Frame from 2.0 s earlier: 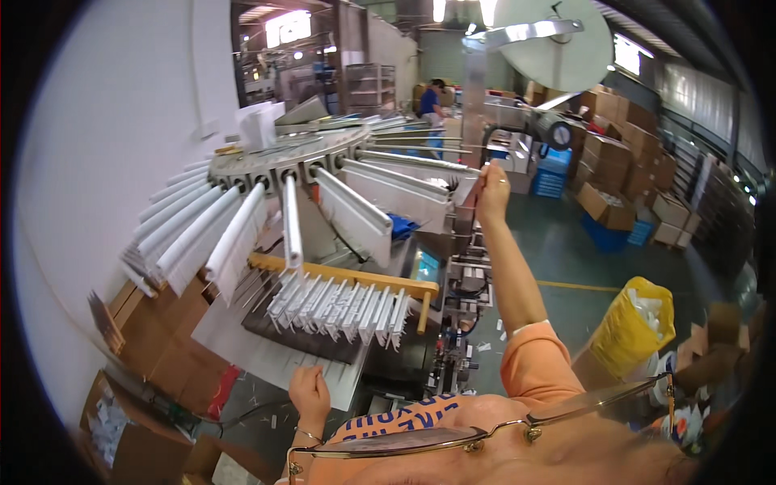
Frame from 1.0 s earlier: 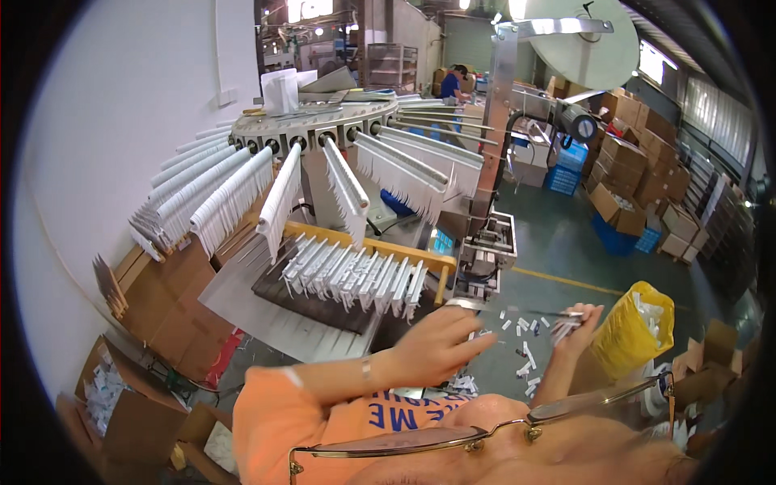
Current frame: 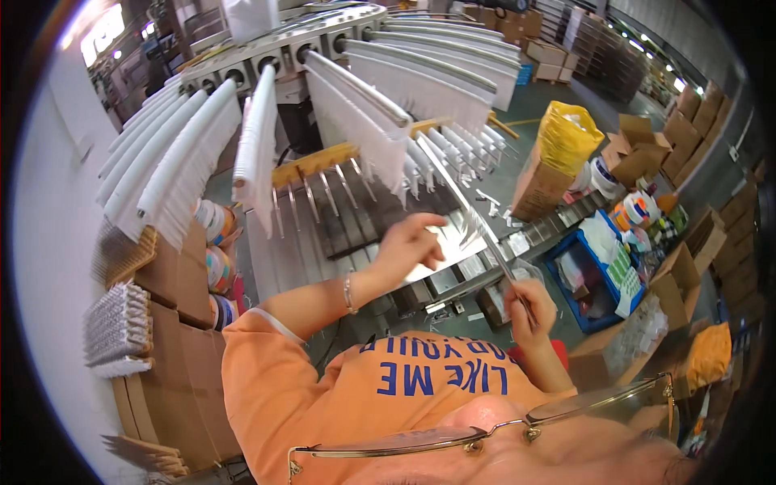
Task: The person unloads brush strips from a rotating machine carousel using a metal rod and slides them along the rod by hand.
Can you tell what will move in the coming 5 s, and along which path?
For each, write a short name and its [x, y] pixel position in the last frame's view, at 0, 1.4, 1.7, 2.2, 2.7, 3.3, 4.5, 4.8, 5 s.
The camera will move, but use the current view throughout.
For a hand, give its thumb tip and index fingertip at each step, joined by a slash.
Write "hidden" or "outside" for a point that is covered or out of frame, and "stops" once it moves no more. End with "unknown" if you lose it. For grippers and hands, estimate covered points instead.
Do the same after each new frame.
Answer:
thin metal rod: [475, 221] [458, 260] [439, 232] [474, 249] [459, 228] [508, 293] [573, 206] [583, 211] [580, 211]
bunch of white strips: [398, 179] [394, 178] [409, 201] [464, 241] [456, 233] [509, 295] [583, 208] [593, 215] [588, 215]
left hand: [435, 234]/[442, 214] [360, 162]/[368, 163] [381, 173]/[388, 175] [390, 188]/[386, 165] [404, 214]/[407, 167] [443, 301]/[434, 309] [595, 218]/[597, 214] [576, 192]/[579, 185] [573, 196]/[576, 189]
right hand: [510, 298]/[510, 286] [496, 315]/[492, 305] [469, 281]/[468, 270] [501, 287]/[497, 280] [518, 292]/[515, 286] [578, 274]/[574, 268] [608, 236]/[608, 234] [614, 234]/[614, 233] [615, 234]/[614, 233]

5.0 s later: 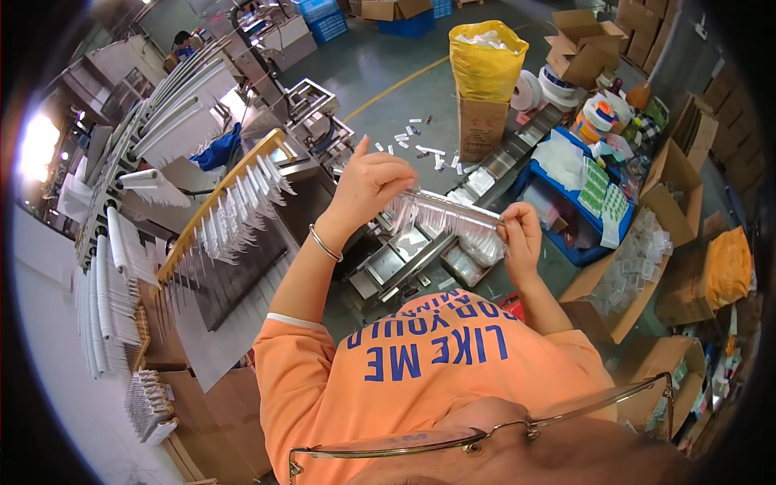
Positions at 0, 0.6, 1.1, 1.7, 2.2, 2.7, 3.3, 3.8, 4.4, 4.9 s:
thin metal rod: [436, 201] [447, 194] [431, 137] [401, 84] [299, 30] [282, 23] [195, 75] [193, 76] [198, 74] [327, 33]
bunch of white strips: [439, 212] [443, 205] [430, 140] [402, 82] [303, 31] [289, 25] [203, 77] [199, 77] [202, 75] [197, 82]
left hand: [409, 191]/[414, 178] [389, 168]/[394, 157] [386, 123]/[384, 103] [338, 97]/[344, 92] [241, 59]/[238, 48] [231, 59]/[222, 43] [355, 150]/[354, 132] [286, 277]/[283, 272] [288, 274]/[286, 269] [274, 267]/[270, 259]
right hand: [509, 216]/[507, 216] [526, 211]/[523, 210] [505, 134]/[504, 132] [465, 66]/[462, 66] [367, 10]/[356, 15] outside/[336, 2] [241, 35]/[236, 43] [242, 28]/[242, 46] [252, 24]/[249, 41] outside/[386, 9]

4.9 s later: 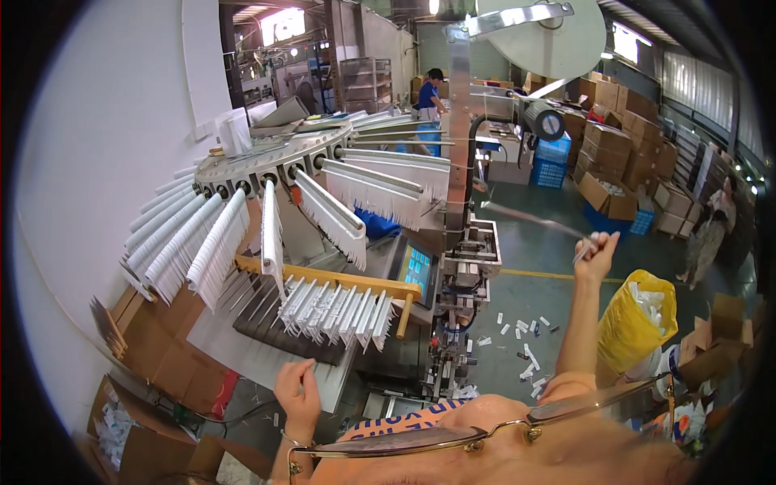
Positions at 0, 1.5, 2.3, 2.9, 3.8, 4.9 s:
thin metal rod: [540, 222] [250, 377] [245, 379] [261, 381] [317, 437] [511, 444]
bunch of white strips: [297, 301] [297, 301] [304, 366] [321, 392] [323, 439] [505, 442]
left hand: [314, 372]/[317, 366] [307, 294]/[316, 283] [310, 289]/[323, 286] [327, 285]/[339, 287] [285, 370]/[291, 373] [460, 464]/[468, 460]
right hand: [616, 232]/[600, 244] [246, 435]/[241, 424] [237, 435]/[231, 426] [255, 436]/[250, 428] outside outside

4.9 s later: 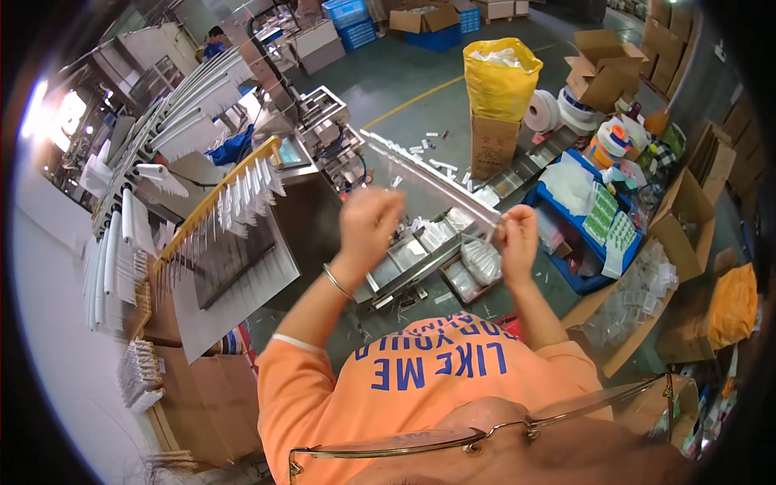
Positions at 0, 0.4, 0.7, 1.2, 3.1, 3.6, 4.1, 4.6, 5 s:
thin metal rod: [433, 176] [438, 214] [437, 214] [426, 225] [294, 34] [238, 52] [209, 75] [207, 79] [219, 73]
bunch of white strips: [430, 182] [439, 224] [436, 225] [423, 237] [296, 47] [242, 66] [214, 88] stops
left hand: [404, 210]/[405, 202] [393, 202]/[397, 196] [374, 204]/[379, 196] [355, 210]/[359, 198] [253, 57]/[251, 48] [298, 73]/[285, 66] [307, 223]/[304, 216] [278, 265]/[275, 262] [279, 267]/[276, 264]
right hand: [508, 219]/[509, 213] [527, 226]/[527, 224] [527, 226]/[527, 225] [516, 235]/[515, 237] [351, 18]/[342, 20] [279, 24]/[274, 30] [251, 34]/[248, 46] [244, 40]/[244, 52] [264, 30]/[261, 42]

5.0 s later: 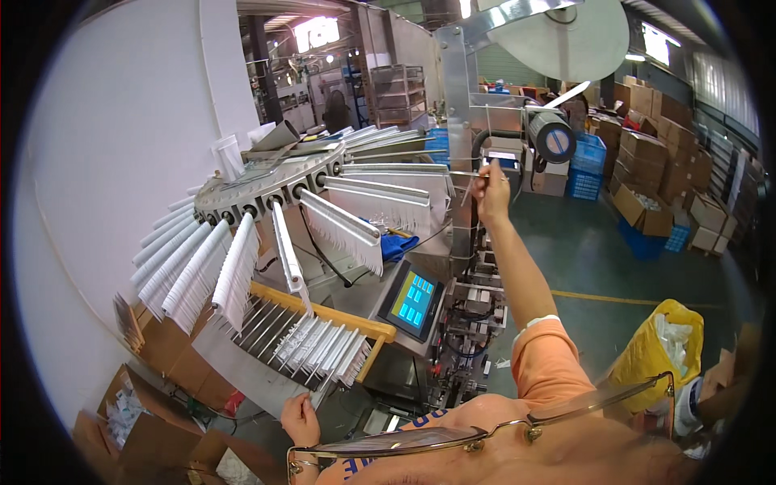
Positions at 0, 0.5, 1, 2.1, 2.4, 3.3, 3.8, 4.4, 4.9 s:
thin metal rod: [418, 171] [578, 290] [375, 433] [257, 408] [262, 422] [255, 419] [254, 420] [275, 422] [271, 420]
bunch of white strips: [301, 338] [301, 338] [301, 338] [301, 338] [301, 354] [228, 397] [245, 404] [237, 411] [238, 411]
left hand: [306, 402]/[307, 396] [388, 419]/[398, 412] [376, 435]/[408, 410] [346, 313]/[343, 317] [345, 314]/[342, 319] [309, 368]/[323, 370] [356, 322]/[363, 327] [318, 366]/[333, 367] [337, 361]/[339, 333]
right hand: [497, 162]/[485, 175] [605, 271]/[596, 286] [441, 458]/[437, 441] [250, 446]/[244, 437] [253, 461]/[249, 452] [251, 445]/[248, 438] [249, 450]/[249, 442] [266, 472]/[266, 467] [261, 483]/[264, 475]

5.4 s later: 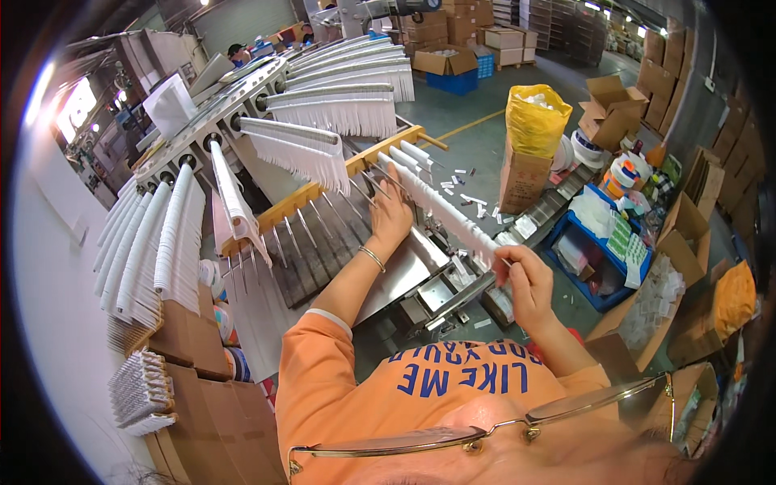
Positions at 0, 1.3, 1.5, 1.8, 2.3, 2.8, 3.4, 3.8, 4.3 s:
thin metal rod: [449, 213] [526, 206] [517, 166] [499, 113] [479, 98] [495, 128] [500, 127] [504, 129] [507, 129]
bunch of white strips: [445, 216] [523, 215] [514, 172] [498, 117] [472, 97] [498, 133] [499, 131] [508, 133] [512, 135]
left hand: [398, 199]/[388, 163] [478, 230]/[476, 246] [490, 193]/[492, 206] [500, 154]/[505, 162] [510, 133]/[513, 134] [508, 116]/[506, 112] [521, 118]/[520, 116] [491, 119]/[489, 112] [489, 120]/[488, 117]
right hand: [515, 262]/[502, 256] [565, 168]/[557, 165] [543, 126]/[532, 124] [537, 131]/[538, 128] [512, 138]/[513, 133] [541, 129]/[539, 128] [543, 128]/[541, 128] [550, 127]/[549, 127] [552, 125]/[551, 126]

